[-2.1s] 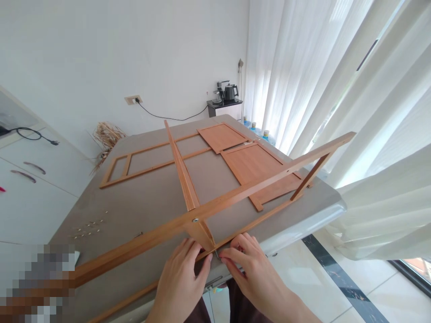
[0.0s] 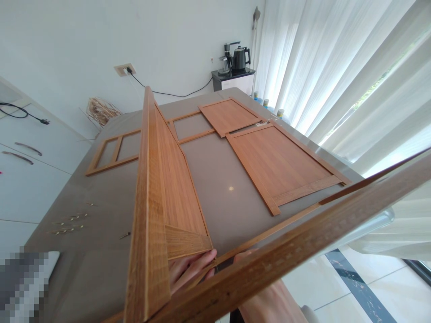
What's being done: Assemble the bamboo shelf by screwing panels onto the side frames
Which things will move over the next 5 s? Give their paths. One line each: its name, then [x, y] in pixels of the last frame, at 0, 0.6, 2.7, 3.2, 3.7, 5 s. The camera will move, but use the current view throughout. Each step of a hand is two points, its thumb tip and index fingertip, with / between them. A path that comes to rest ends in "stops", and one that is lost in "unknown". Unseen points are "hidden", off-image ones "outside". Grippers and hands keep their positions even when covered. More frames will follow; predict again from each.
bamboo side frame: [256, 269] [254, 278] [180, 240] stops
bamboo shelf panel: [283, 163] [283, 163] [283, 163] [283, 163] [283, 163] [274, 159]
metal hex key: hidden hidden [322, 295] [287, 229] [421, 220] hidden
right hand: [234, 280]/[222, 281] [239, 274]/[231, 283] outside/[322, 281] [299, 234]/[280, 218] outside/[392, 224] [329, 171]/[327, 172]

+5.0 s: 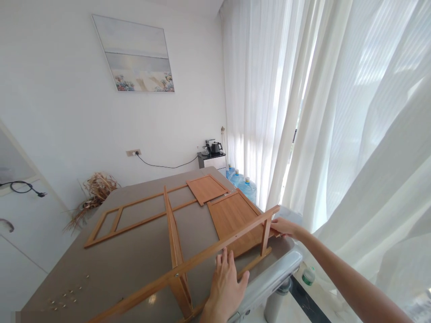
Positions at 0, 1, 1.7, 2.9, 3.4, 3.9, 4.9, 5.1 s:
bamboo side frame: [176, 273] [176, 273] [176, 273] [176, 273] [176, 273] [178, 265] [187, 262] [198, 259]
bamboo shelf panel: [237, 220] [236, 212] [227, 212] [244, 206] [239, 195] [242, 200] [238, 196] [238, 195]
small screw: hidden hidden outside [291, 294] [273, 213] hidden hidden hidden
right hand: [264, 226]/[266, 227] [253, 200]/[262, 203] [244, 201]/[253, 203] [251, 203]/[253, 199] [255, 204]/[256, 199] [252, 204]/[253, 200] [251, 204]/[255, 205] [249, 201]/[257, 207]

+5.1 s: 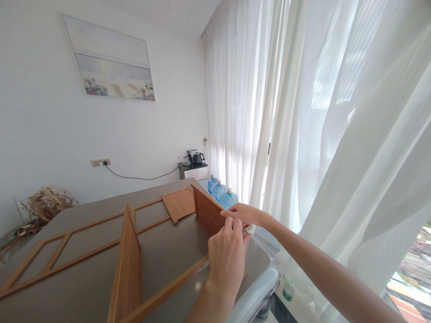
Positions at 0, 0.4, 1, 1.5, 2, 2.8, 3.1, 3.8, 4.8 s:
bamboo side frame: [158, 299] [194, 286] [224, 260] [244, 242] [184, 278] [161, 291] [159, 293] [154, 298] outside
metal hex key: hidden hidden hidden hidden hidden [263, 232] [250, 232] stops
left hand: [244, 234]/[239, 232] [241, 234]/[236, 243] unknown
right hand: [221, 218]/[231, 224] [219, 211]/[236, 220] [229, 215]/[239, 216] [228, 216]/[233, 223] [223, 213]/[235, 222] [267, 230]/[258, 222] [255, 233]/[255, 232] stops

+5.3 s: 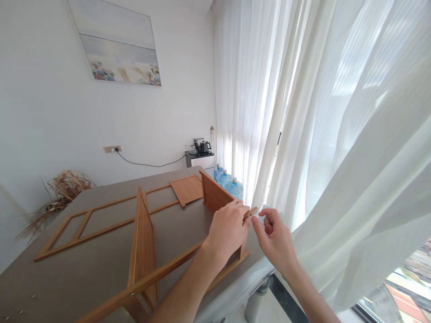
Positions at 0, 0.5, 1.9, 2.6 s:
bamboo shelf panel: [215, 196] [218, 195] [218, 193] [226, 202]
metal hex key: [259, 216] [256, 219] [254, 222] [267, 234]
left hand: [248, 217]/[253, 212] [245, 214]/[249, 218] [241, 214]/[242, 206] [205, 171]/[209, 177]
right hand: [254, 219]/[259, 218] [252, 218]/[252, 219] [252, 218]/[251, 220] [271, 233]/[275, 251]

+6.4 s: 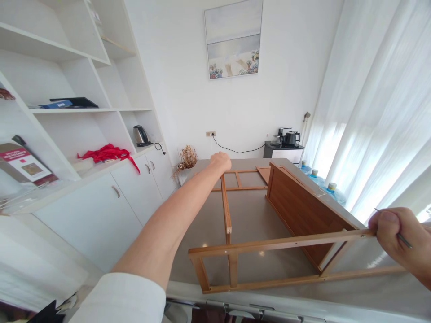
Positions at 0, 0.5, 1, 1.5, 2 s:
right hand: [381, 222]/[378, 224] [383, 219]/[375, 221] [384, 218]/[377, 222] [389, 217]/[380, 221] [392, 216]/[377, 221]

